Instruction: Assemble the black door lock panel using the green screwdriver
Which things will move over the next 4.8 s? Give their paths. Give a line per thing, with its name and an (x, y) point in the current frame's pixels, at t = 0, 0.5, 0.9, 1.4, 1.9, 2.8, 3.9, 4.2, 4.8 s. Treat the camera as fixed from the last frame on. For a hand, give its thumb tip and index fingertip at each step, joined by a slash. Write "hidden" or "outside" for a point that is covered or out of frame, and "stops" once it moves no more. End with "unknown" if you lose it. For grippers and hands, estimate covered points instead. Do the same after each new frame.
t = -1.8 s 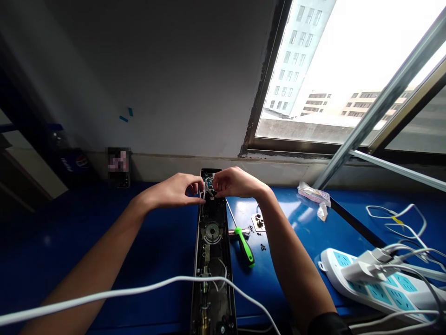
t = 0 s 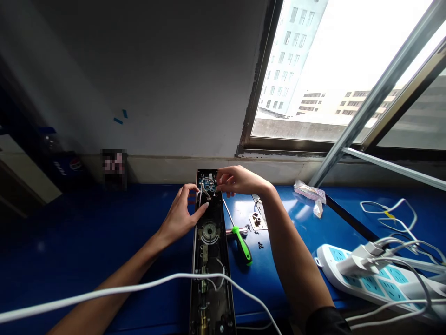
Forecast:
green and black screwdriver: (239, 239) (242, 240) (251, 209) (248, 167) (264, 192) (265, 189) (268, 185) (273, 173) (271, 166)
small black screw: hidden hidden hidden hidden hidden hidden (251, 220) (246, 212) (232, 204)
left hand: (208, 204)/(200, 192) (221, 205)/(224, 203) (217, 190)/(219, 188) (215, 172)/(218, 170) (228, 190)/(232, 187) (242, 228)/(243, 227) (240, 223)/(241, 221) (242, 224)/(240, 218) (234, 211)/(232, 215)
right hand: (219, 191)/(220, 189) (232, 242)/(240, 228) (245, 209)/(241, 199) (242, 167)/(245, 156) (257, 194)/(252, 187) (259, 192)/(256, 187) (260, 182)/(257, 175) (265, 168)/(262, 159) (263, 163)/(261, 145)

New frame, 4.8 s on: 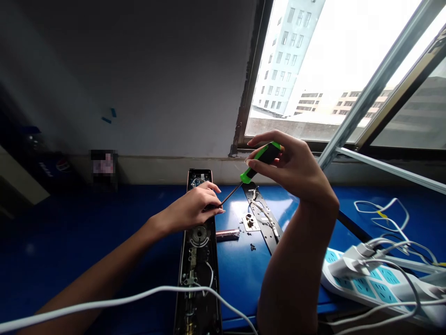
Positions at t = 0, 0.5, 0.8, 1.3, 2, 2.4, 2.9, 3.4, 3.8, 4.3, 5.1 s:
green and black screwdriver: (256, 167) (246, 162) (239, 162) (210, 148) (181, 162) stops
small black screw: (220, 207) (208, 202) (202, 201) (194, 191) hidden hidden hidden hidden hidden hidden hidden
left hand: (224, 213)/(222, 217) (212, 211)/(211, 212) (210, 211)/(206, 209) (203, 197)/(199, 200) (189, 206)/(178, 204) (190, 206)/(179, 204) (191, 205)/(180, 203) (190, 206)/(181, 201) (190, 206)/(191, 187) (191, 206)/(189, 187) (191, 206)/(193, 185)
right hand: (249, 165)/(248, 146) (241, 158)/(247, 142) (234, 160)/(243, 137) (202, 155)/(206, 113) (179, 163)/(168, 139) (178, 166)/(166, 144) (178, 165)/(168, 142) (174, 166)/(167, 142) (176, 156)/(167, 141) (180, 151)/(171, 139) (180, 150)/(169, 138)

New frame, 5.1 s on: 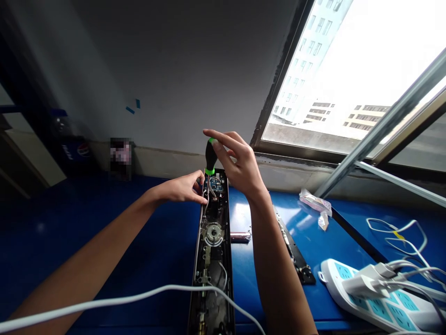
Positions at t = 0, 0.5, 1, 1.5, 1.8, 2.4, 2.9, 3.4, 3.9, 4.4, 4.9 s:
green and black screwdriver: (210, 161) (209, 162) (213, 164) (211, 163) (215, 163) (210, 160) (255, 170) (261, 187) (259, 184) (257, 163) (261, 158)
small black screw: hidden hidden hidden hidden hidden hidden hidden (259, 227) (253, 223) (232, 204) (229, 201)
left hand: (208, 204)/(210, 183) (208, 203)/(210, 178) (208, 203)/(210, 180) (208, 203)/(211, 180) (208, 203)/(211, 180) (211, 203)/(214, 181) (222, 193)/(218, 184) (246, 231)/(249, 227) (244, 224)/(247, 220) (233, 216)/(232, 213) (228, 213)/(229, 207)
right hand: (212, 147)/(202, 133) (211, 153)/(198, 136) (204, 157)/(201, 139) (208, 153)/(201, 136) (206, 156)/(203, 142) (207, 163)/(196, 142) (249, 172)/(247, 150) (258, 190)/(256, 176) (255, 184)/(256, 170) (256, 156)/(257, 136) (260, 150)/(262, 122)

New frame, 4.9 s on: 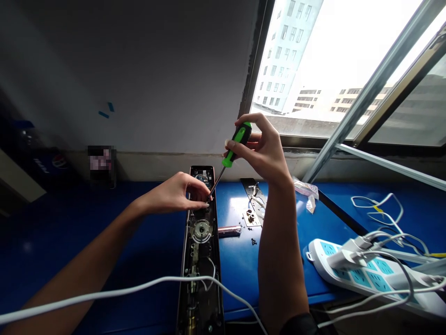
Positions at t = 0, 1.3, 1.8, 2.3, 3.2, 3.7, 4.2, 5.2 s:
green and black screwdriver: (233, 151) (226, 156) (233, 151) (221, 159) (214, 165) stops
left hand: (211, 209)/(213, 203) (210, 205)/(215, 194) (211, 207)/(216, 194) (209, 201)/(215, 189) (205, 204)/(209, 191) stops
right hand: (228, 144)/(232, 115) (220, 150)/(221, 123) (226, 145)/(230, 113) (215, 159)/(211, 137) (210, 156)/(202, 142) (215, 152)/(203, 140) (213, 155)/(200, 137) (206, 156)/(199, 142)

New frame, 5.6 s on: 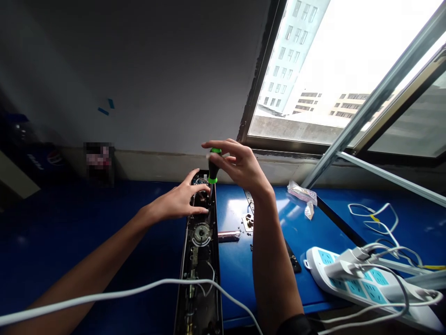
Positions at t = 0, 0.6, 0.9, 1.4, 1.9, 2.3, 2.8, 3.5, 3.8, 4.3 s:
green and black screwdriver: (213, 169) (212, 165) (212, 159) (216, 164) (213, 167) (230, 164) (252, 186) (246, 186) (247, 183) (238, 161)
small black screw: hidden hidden hidden hidden hidden hidden (245, 217) (245, 217) (245, 213) (217, 202)
left hand: (211, 212)/(210, 194) (211, 207)/(211, 193) (211, 205)/(211, 193) (212, 207)/(210, 193) (213, 207)/(208, 193) (210, 206)/(210, 191) (236, 224)/(235, 215) (229, 221)/(231, 217) (226, 217)/(231, 212) (219, 216)/(221, 212)
right hand: (210, 159)/(202, 145) (211, 164)/(201, 149) (210, 162)/(200, 142) (210, 166)/(207, 154) (214, 173)/(202, 157) (225, 165)/(223, 149) (248, 185)/(248, 175) (242, 185)/(243, 177) (243, 182)/(243, 175) (234, 155)/(234, 139)

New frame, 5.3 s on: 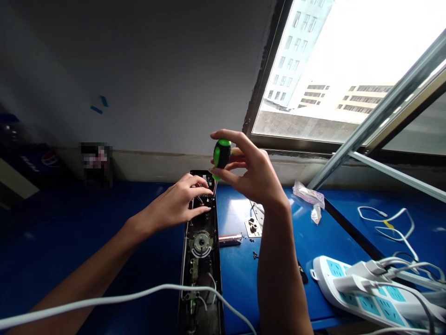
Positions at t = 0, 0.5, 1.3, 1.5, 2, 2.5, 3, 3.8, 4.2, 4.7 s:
green and black screwdriver: (220, 161) (213, 162) (215, 163) (215, 164) (214, 165) (215, 166) (216, 165) (211, 166) stops
left hand: (212, 208)/(216, 196) (209, 208)/(212, 197) (208, 207)/(211, 195) (208, 207)/(207, 187) (210, 214)/(208, 193) stops
right hand: (219, 169)/(211, 135) (215, 171)/(204, 142) (210, 171)/(202, 141) (213, 158)/(204, 136) (214, 156)/(204, 140) (214, 156)/(207, 141) (222, 153)/(209, 134) (216, 154)/(201, 135) (211, 154)/(196, 139) (210, 168)/(199, 148)

